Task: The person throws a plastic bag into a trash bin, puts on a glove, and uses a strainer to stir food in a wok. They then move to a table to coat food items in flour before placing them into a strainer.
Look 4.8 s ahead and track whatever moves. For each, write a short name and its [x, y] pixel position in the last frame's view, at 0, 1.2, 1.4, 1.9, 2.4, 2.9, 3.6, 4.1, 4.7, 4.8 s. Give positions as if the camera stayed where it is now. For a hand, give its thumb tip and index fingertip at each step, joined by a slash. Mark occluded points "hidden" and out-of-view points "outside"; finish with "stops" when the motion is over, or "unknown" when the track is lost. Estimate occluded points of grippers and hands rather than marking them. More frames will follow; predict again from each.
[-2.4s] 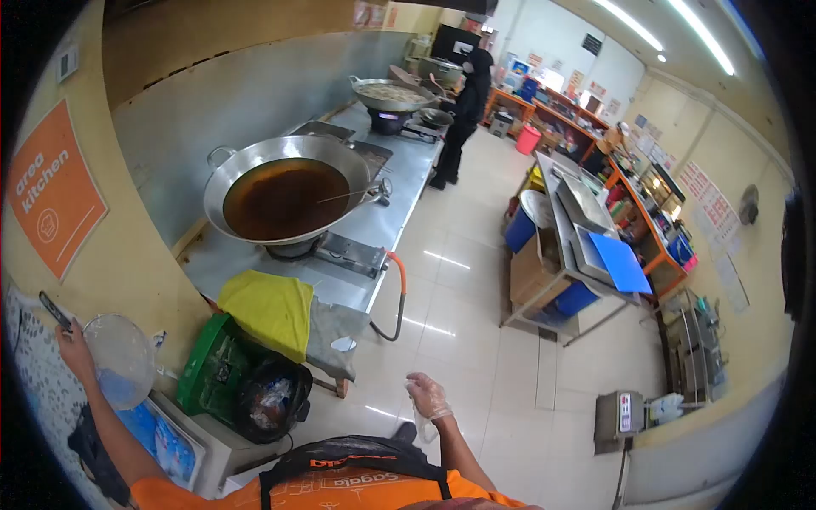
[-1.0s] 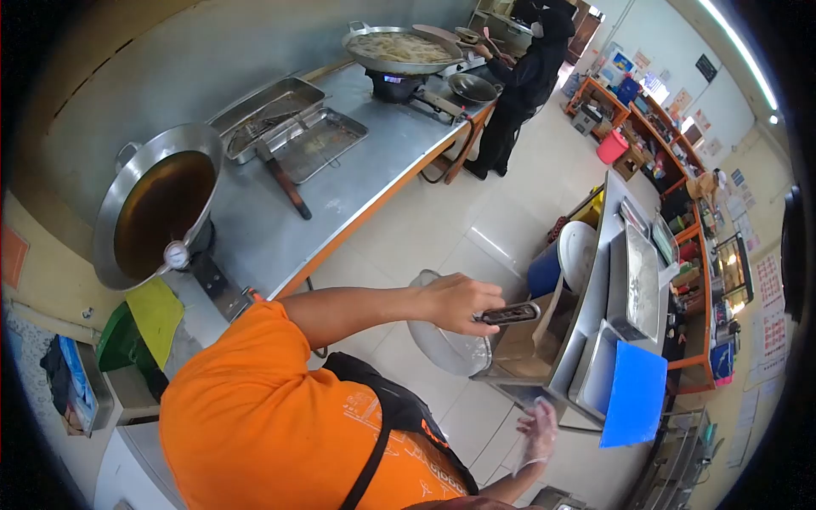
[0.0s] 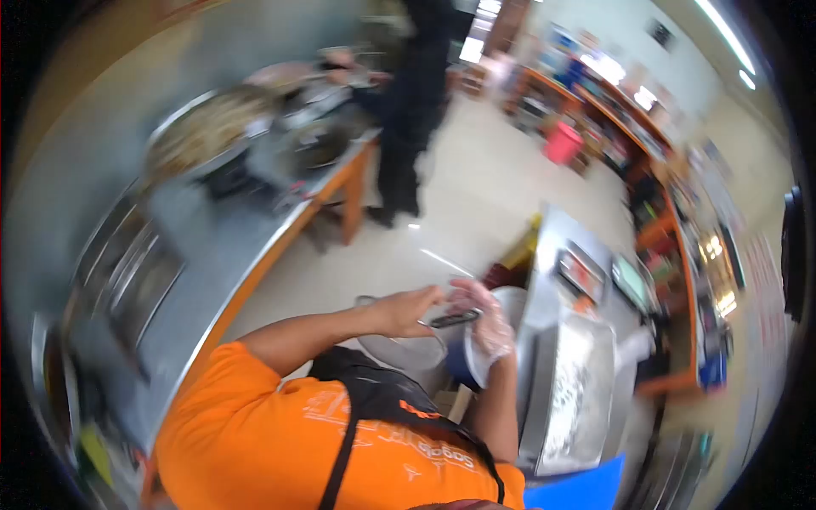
round mesh strainer with black handle: [403, 340] [609, 409] [606, 400] [601, 399] [607, 377] stops
large steel flour pan: [576, 393] [587, 388] [584, 381] [584, 372] [580, 371] [580, 361] [574, 356] stops
left hand: [433, 337]/[440, 305] [575, 320]/[583, 316] [577, 310]/[586, 310] [579, 304]/[587, 306] [575, 305]/[583, 306] [569, 295]/[575, 295] [574, 291]/[571, 293] [573, 285]/[568, 288] [576, 299]/[573, 296] [576, 299]/[573, 297]
right hand: [472, 299]/[457, 288] [569, 398]/[568, 397] [564, 387]/[564, 385] [556, 390]/[555, 389] [594, 349]/[595, 351] [563, 311]/[558, 317] [564, 324]/[557, 322] [606, 398]/[598, 391] [586, 359]/[582, 367] [563, 345]/[560, 356]

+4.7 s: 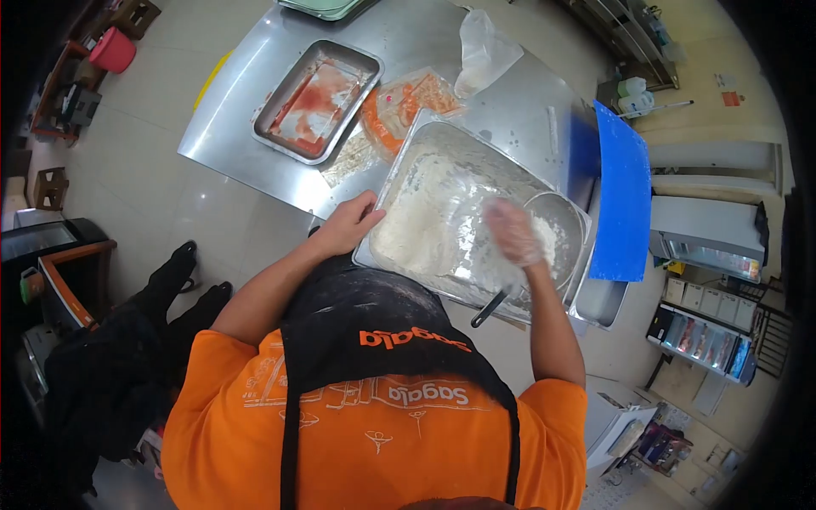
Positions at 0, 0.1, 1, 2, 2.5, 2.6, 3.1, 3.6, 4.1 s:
right hand: [489, 219]/[491, 213] [443, 228]/[451, 220] [410, 222]/[398, 222] [494, 203]/[498, 190] [389, 188]/[401, 168] [388, 199]/[391, 185] [388, 240]/[384, 234] [555, 244]/[556, 236] [438, 241]/[453, 234]

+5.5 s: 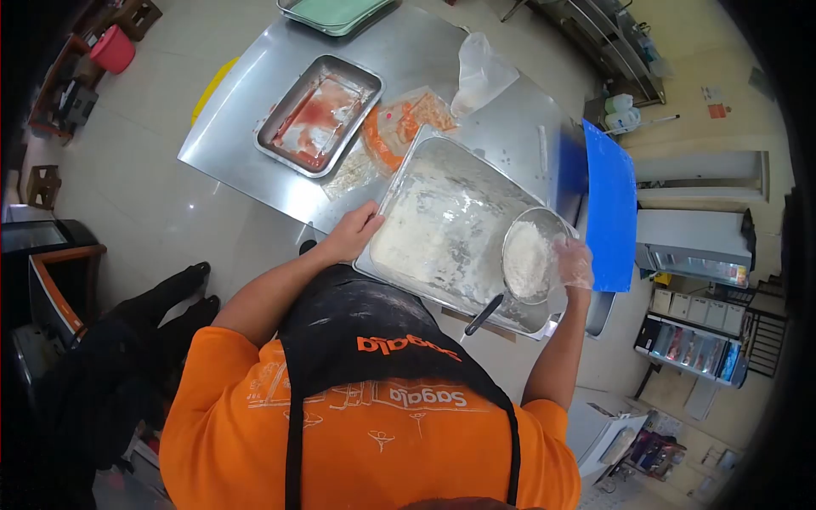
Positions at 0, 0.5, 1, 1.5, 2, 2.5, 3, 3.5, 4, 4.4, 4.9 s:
right hand: [550, 250]/[558, 241] [416, 196]/[452, 187] [383, 217]/[388, 211] [397, 246]/[389, 245] [551, 263]/[553, 256] [399, 259]/[415, 246] [383, 244]/[377, 246] [556, 258]/[560, 250] [468, 241]/[466, 230] [407, 234]/[410, 227] [424, 195]/[438, 182]

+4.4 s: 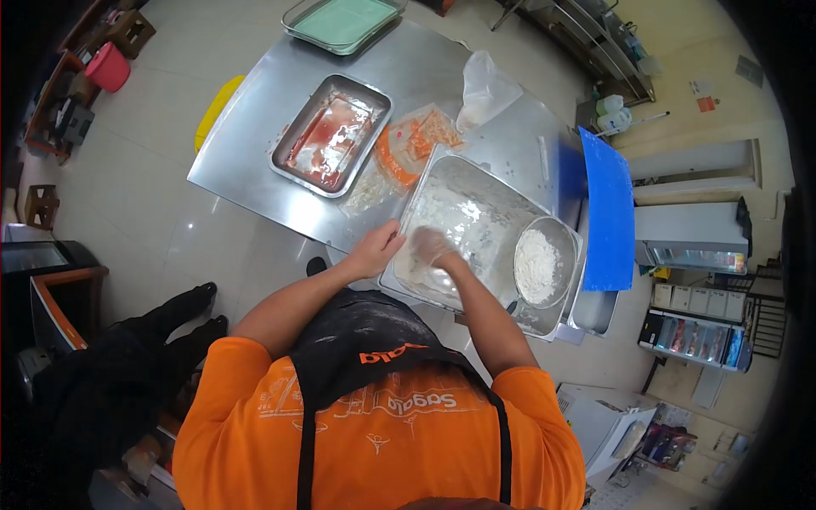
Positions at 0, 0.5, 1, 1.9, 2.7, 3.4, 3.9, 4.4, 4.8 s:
right hand: [422, 249]/[424, 241] [437, 210]/[449, 197] [396, 246]/[397, 236] [557, 249]/[551, 242] [423, 273]/[423, 269] [408, 242]/[400, 236] [412, 196]/[418, 187] [417, 261]/[412, 260] [433, 282]/[433, 277]

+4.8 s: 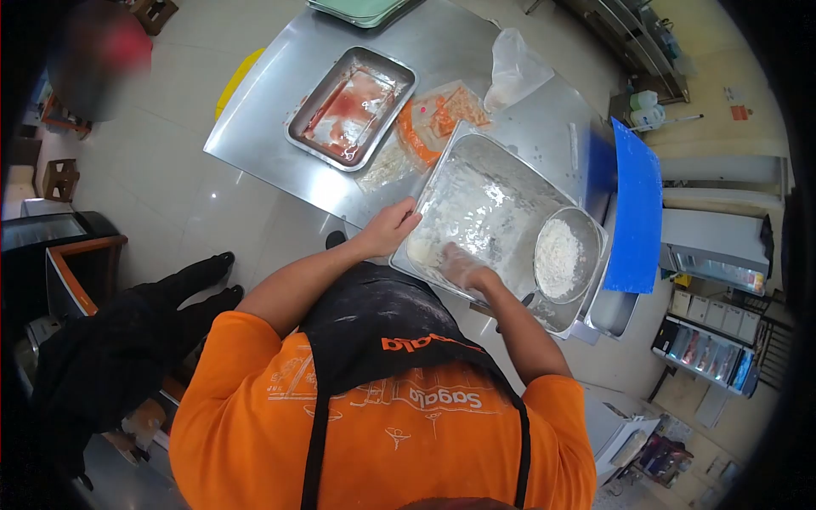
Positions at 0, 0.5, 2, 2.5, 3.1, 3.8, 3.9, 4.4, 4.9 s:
large steel flour pan: [497, 228] [517, 231] [508, 234] [498, 233] [495, 235] [501, 229] [500, 228] [493, 229] [505, 231]
right hand: [449, 265]/[450, 260] [414, 250]/[414, 249] [521, 229]/[520, 214] [424, 232]/[422, 227] [434, 249]/[429, 246] [575, 253]/[578, 235] [539, 240]/[537, 222] [417, 249]/[416, 249] [426, 253]/[417, 245]

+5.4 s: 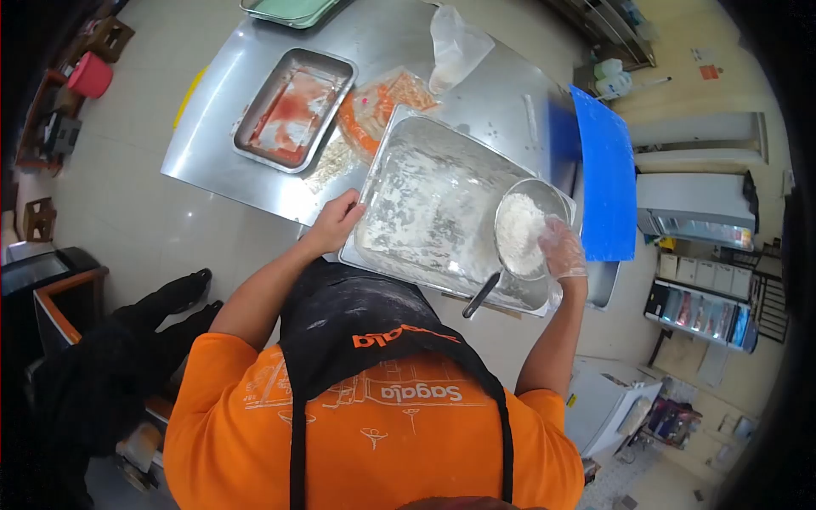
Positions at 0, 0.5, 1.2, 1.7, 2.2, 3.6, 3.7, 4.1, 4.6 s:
round mesh strainer with black handle: [530, 229] [530, 229] [530, 229] [530, 229] [530, 229] [530, 229] [531, 229] [535, 233] [510, 237]
left hand: [364, 207]/[357, 211] [363, 208]/[355, 211] [362, 213]/[355, 216] [368, 194]/[362, 185] [464, 285]/[460, 268] [208, 131]/[205, 126] [196, 135]/[194, 132] stops
right hand: [553, 233]/[554, 223] [377, 225]/[372, 219] [466, 229]/[468, 227] [560, 243]/[565, 232] [504, 187]/[498, 172] [534, 281]/[537, 280] [519, 270]/[515, 265] [520, 271]/[519, 273] [503, 273]/[499, 279]

